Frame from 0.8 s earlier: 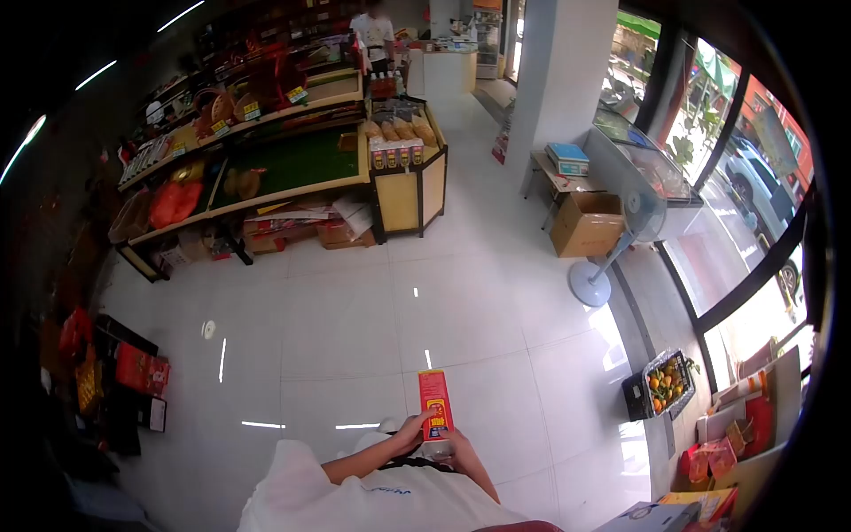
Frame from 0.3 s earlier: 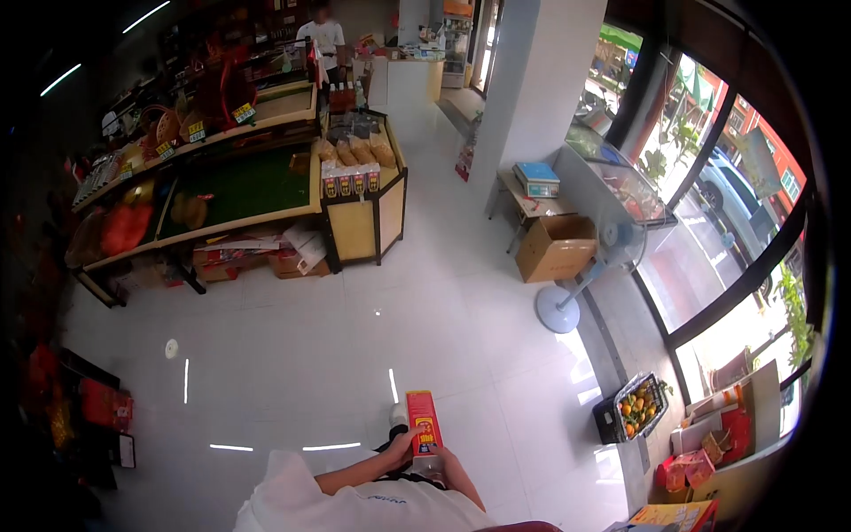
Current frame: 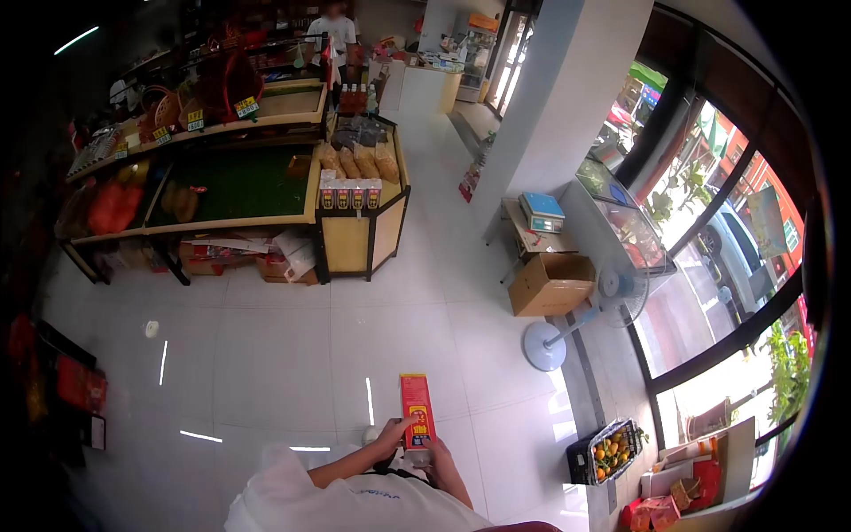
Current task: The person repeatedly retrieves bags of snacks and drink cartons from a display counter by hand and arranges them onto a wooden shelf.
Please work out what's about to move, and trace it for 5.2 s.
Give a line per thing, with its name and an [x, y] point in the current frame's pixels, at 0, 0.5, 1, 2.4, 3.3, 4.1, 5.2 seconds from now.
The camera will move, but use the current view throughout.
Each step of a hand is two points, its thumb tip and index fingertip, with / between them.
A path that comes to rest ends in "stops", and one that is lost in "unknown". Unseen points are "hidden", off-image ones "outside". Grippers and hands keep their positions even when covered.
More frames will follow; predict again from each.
red drink carton with white top: [418, 414] [416, 345] [461, 300] [481, 206] [447, 191] [406, 163] [365, 163]
left hand: [417, 418]/[421, 426] [417, 345]/[419, 360] [464, 298]/[461, 311] [483, 201]/[481, 215] [446, 189]/[449, 199] [406, 162]/[412, 171] [369, 164]/[378, 159]
right hand: [427, 442]/[421, 436] [434, 365]/[425, 368] [478, 315]/[467, 321] [496, 209]/[490, 216] [461, 183]/[457, 195] [419, 152]/[417, 160] [374, 152]/[364, 148]

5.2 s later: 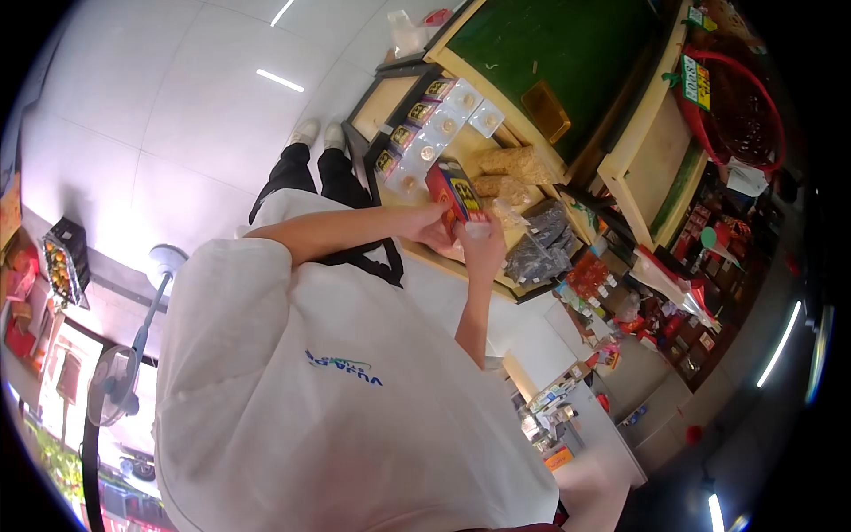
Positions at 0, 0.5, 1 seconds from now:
red drink carton with white top: [459, 197] [462, 169] [469, 153]
left hand: [455, 203]/[458, 229] [460, 161]/[472, 170] [456, 144]/[473, 156]
right hand: [462, 225]/[488, 213] [460, 183]/[479, 152] [486, 156]/[474, 153]

